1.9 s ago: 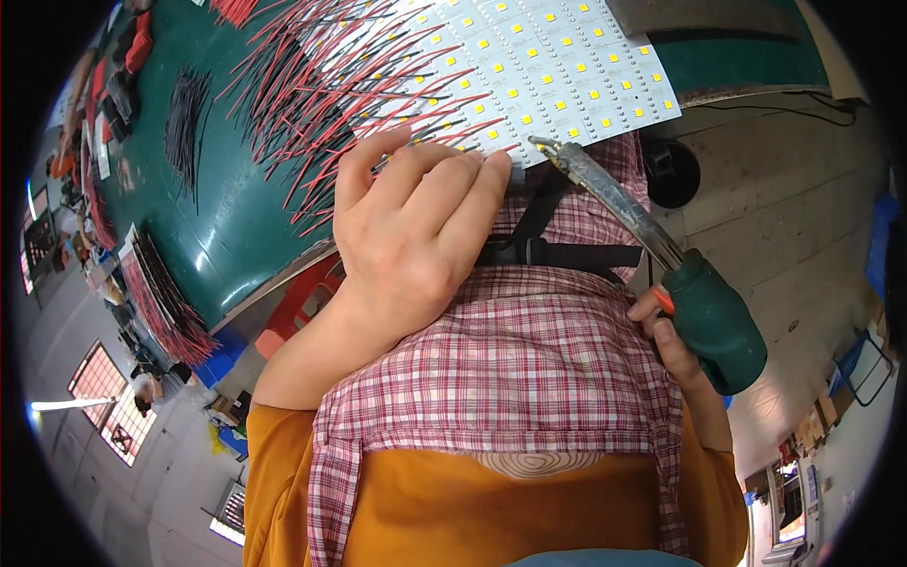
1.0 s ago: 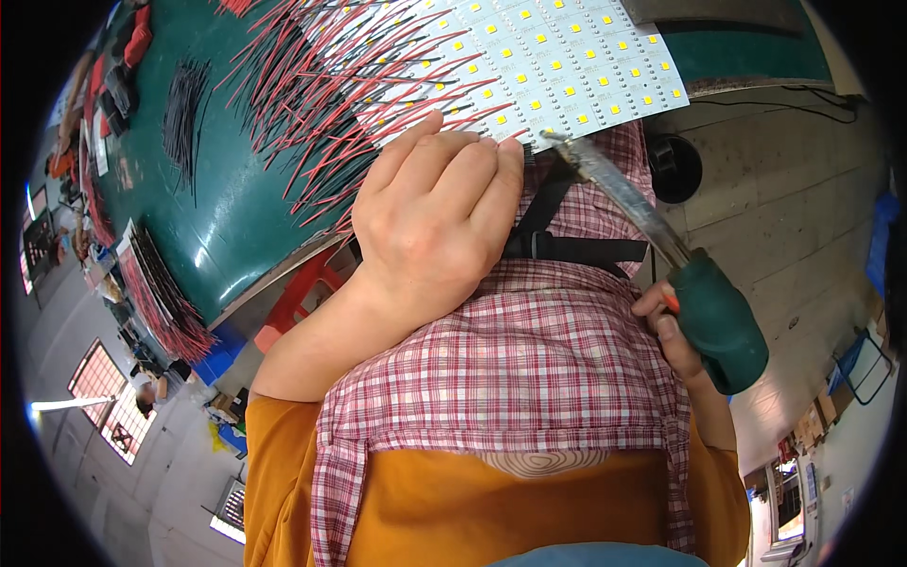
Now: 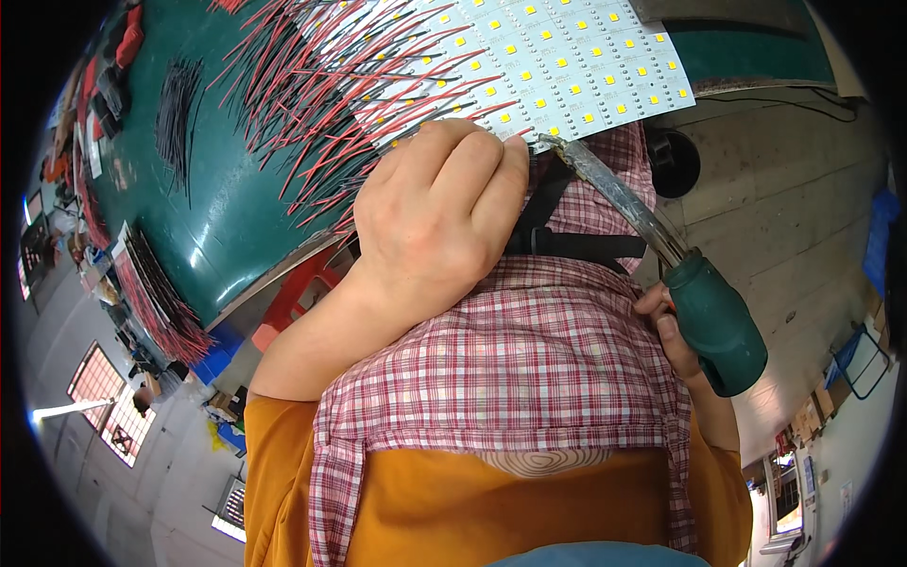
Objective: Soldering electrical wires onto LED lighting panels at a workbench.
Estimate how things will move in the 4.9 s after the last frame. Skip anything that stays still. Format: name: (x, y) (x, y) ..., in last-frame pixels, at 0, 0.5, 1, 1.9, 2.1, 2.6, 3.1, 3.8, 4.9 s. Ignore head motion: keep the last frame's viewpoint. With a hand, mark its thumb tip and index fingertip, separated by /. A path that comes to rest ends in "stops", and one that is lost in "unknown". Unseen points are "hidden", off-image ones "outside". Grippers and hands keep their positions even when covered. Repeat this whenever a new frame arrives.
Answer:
green soldering gun: (693, 283) (697, 278) (691, 266) (692, 248) (688, 249) (701, 235) (689, 226) (697, 235) (698, 233)
small bunch of black wires: (533, 149) (531, 150) (524, 132) (511, 108) (518, 109) (503, 97) stops
left hand: (500, 169)/(518, 143) (498, 171)/(512, 144) (489, 148)/(505, 121) (477, 131)/(493, 98) (473, 125)/(502, 98) (467, 120)/(490, 90) (469, 112)/(483, 82) (465, 115)/(480, 84) (454, 115)/(483, 86)
right hand: (643, 314)/(647, 295) (649, 307)/(646, 296) (638, 300)/(639, 283) (637, 291)/(635, 274) (638, 288)/(639, 271) (646, 276)/(643, 271) (637, 272)/(635, 261) (644, 277)/(641, 269) (648, 278)/(641, 271)

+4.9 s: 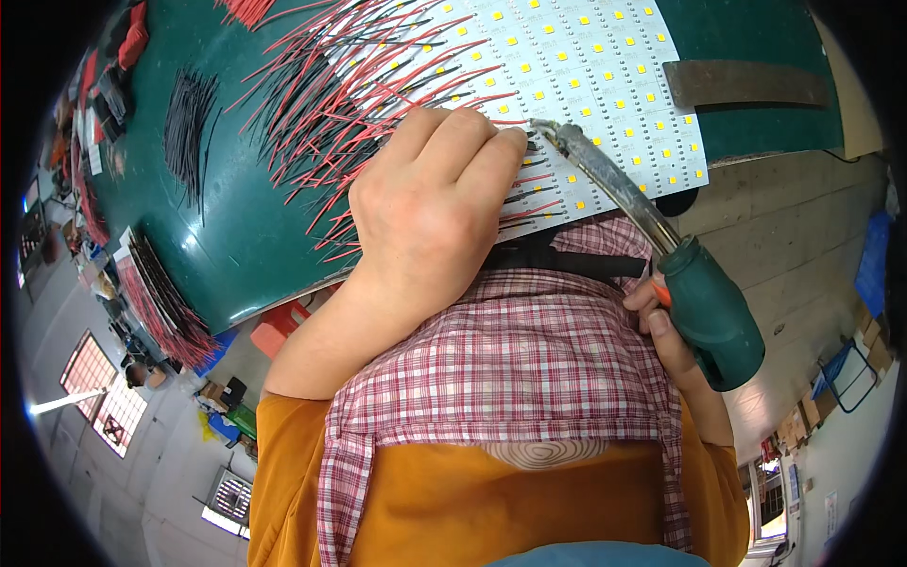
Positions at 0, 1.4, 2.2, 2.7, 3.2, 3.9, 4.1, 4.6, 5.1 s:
green soldering gun: (689, 271) (692, 257) (698, 268) (705, 278) (702, 250) (702, 268) (709, 259) (706, 240) (720, 234)
small bunch of black wires: (530, 142) (519, 115) (519, 118) (523, 124) (495, 98) (516, 111) (518, 109) (517, 77) (522, 77)
left hand: (482, 160)/(513, 137) (478, 139)/(496, 108) (472, 142)/(496, 113) (473, 141)/(505, 123) (456, 127)/(476, 100) (475, 144)/(495, 110) (478, 141)/(497, 110) (471, 114)/(496, 77) (477, 115)/(497, 80)
right hand: (641, 308)/(635, 302) (638, 294)/(635, 290) (641, 313)/(637, 301) (642, 318)/(636, 309) (640, 301)/(633, 290) (642, 315)/(639, 299) (655, 314)/(645, 282) (657, 296)/(646, 279) (670, 300)/(666, 256)

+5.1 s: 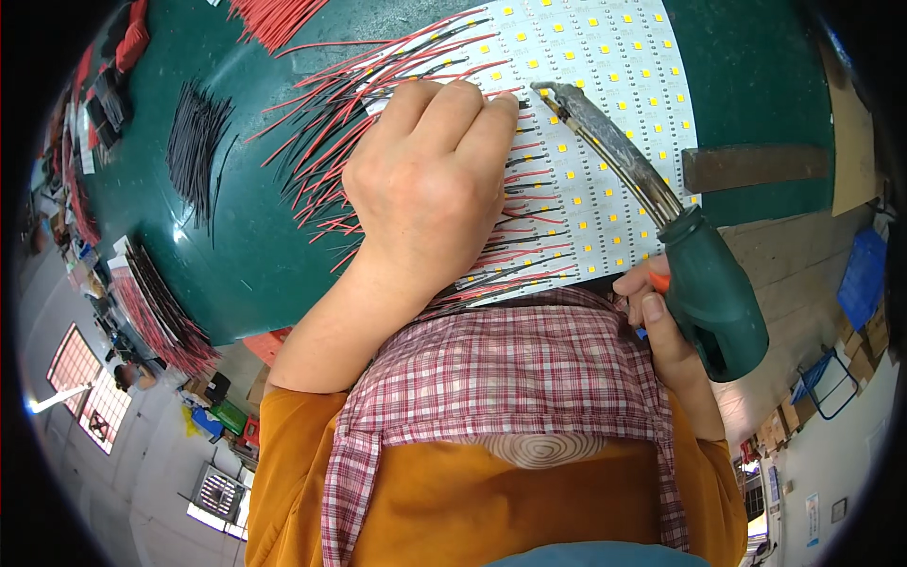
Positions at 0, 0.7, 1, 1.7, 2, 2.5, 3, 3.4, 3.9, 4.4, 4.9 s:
green soldering gun: (692, 245) (702, 232) (696, 234) (709, 213) (700, 205) (711, 204) (691, 194) (684, 192) (698, 209) (704, 211) (710, 213)
small bunch of black wires: (522, 103) (516, 97) (519, 86) (519, 83) (511, 59) hidden hidden hidden hidden hidden hidden
left hand: (479, 136)/(499, 105) (477, 129)/(499, 99) (475, 116)/(498, 88) (476, 93)/(497, 74) (469, 90)/(487, 69) (474, 90)/(491, 70) (473, 85)/(486, 69) outside outside outside outside
right hand: (644, 302)/(642, 264) (649, 292)/(650, 245) (644, 292)/(649, 257) (651, 282)/(654, 236) (645, 275)/(649, 246) (653, 267)/(641, 246) (646, 247)/(650, 206) (643, 248)/(651, 211) (648, 257)/(656, 220) unknown

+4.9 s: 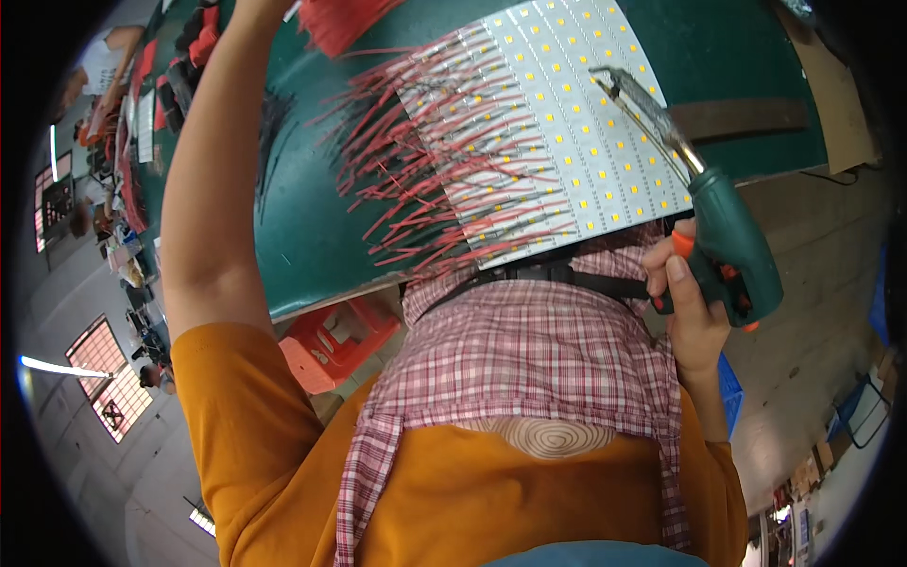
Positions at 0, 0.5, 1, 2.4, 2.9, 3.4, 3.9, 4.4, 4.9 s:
green soldering gun: (716, 206) (708, 205) (708, 228) (686, 297) (688, 293) (685, 285) (692, 284) (684, 276) (692, 273)
small bunch of red wires: hidden hidden (445, 28) (557, 188) (560, 191) (555, 175) (559, 181) (556, 160) (556, 166)
left hand: outside (394, 12)/(383, 9) (431, 43)/(442, 36) (524, 198)/(545, 181) (532, 200)/(542, 182) (528, 186)/(542, 168) (528, 191)/(538, 170) (518, 169)/(543, 155) (528, 180)/(538, 163)
right hand: (674, 259)/(677, 222) (665, 258)/(669, 221) (663, 275)/(664, 238) (641, 334)/(645, 321) (644, 329)/(645, 309) (639, 320)/(638, 319) (646, 324)/(641, 314) (640, 316)/(640, 306) (646, 315)/(641, 305)

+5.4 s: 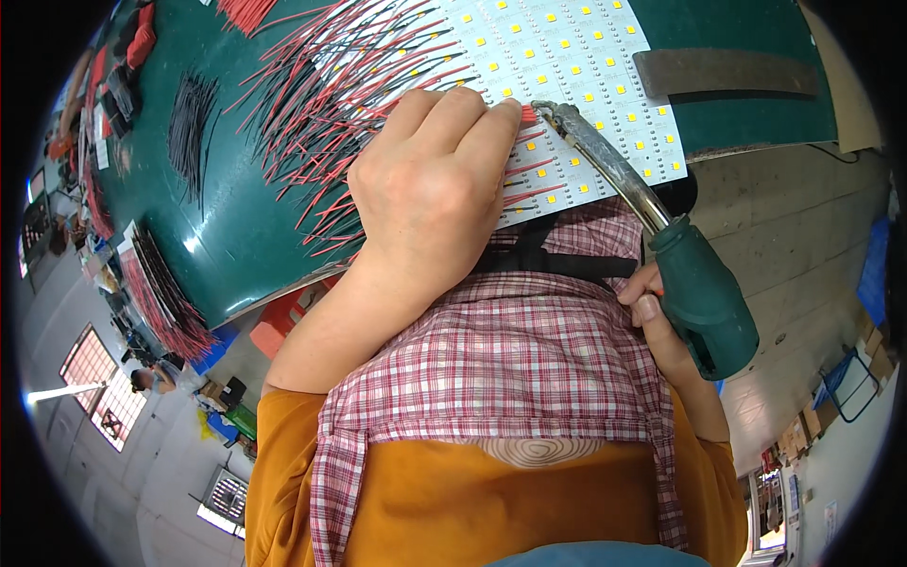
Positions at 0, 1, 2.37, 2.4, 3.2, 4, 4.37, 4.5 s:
green soldering gun: (680, 251) (693, 242) (694, 232) (691, 232) (699, 230) (682, 226) (693, 226) (682, 231)
small bunch of red wires: (527, 115) (525, 99) (520, 89) (521, 90) (525, 90) (510, 77) stops
left hand: (487, 137)/(508, 117) (478, 116)/(507, 94) (481, 113)/(499, 90) (481, 114)/(499, 90) (482, 114)/(504, 93) (469, 109)/(491, 81) (476, 110)/(492, 80) (473, 115)/(490, 84)
right hand: (632, 295)/(631, 286) (637, 290)/(638, 278) (638, 284)/(634, 275) (636, 284)/(634, 276) (647, 283)/(646, 253) (634, 277)/(629, 270) (642, 275)/(634, 267) (633, 281)/(628, 272)

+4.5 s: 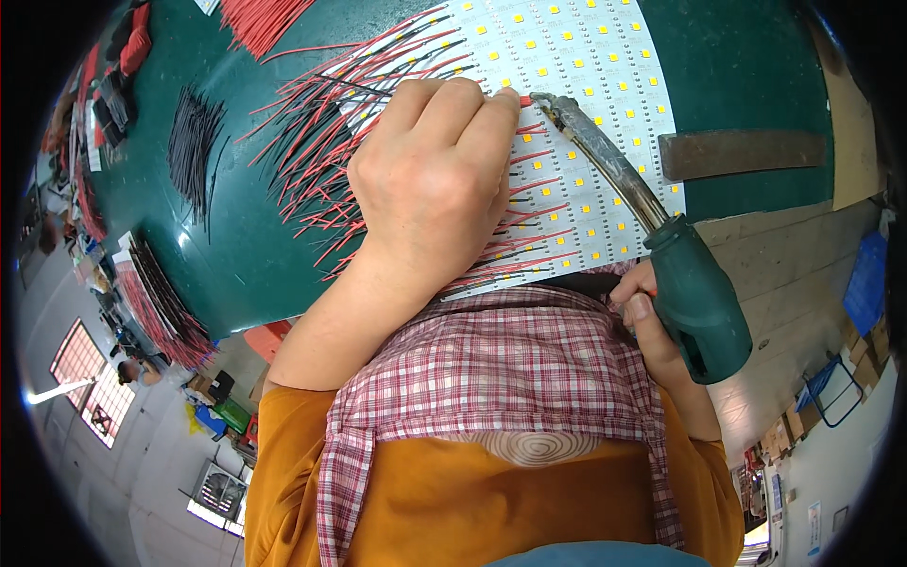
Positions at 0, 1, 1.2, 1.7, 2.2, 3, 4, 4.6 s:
green soldering gun: (677, 251) (682, 244) (678, 245) (697, 224) (685, 211) (700, 176) (731, 197) (733, 197)
small bunch of red wires: (524, 101) (518, 90) (519, 89) (521, 91) (515, 63) (511, 38) hidden hidden
left hand: (484, 133)/(504, 103) (477, 119)/(498, 94) (480, 119)/(499, 92) (483, 113)/(496, 91) (481, 95)/(499, 74) (476, 66)/(487, 50) (476, 80)/(473, 65) (489, 147)/(516, 118)
right hand: (629, 297)/(624, 287) (626, 294)/(625, 273) (627, 296)/(627, 267) (641, 283)/(643, 236) (628, 275)/(624, 265) (645, 248)/(642, 227) (669, 260)/(672, 214) (670, 259)/(677, 208)

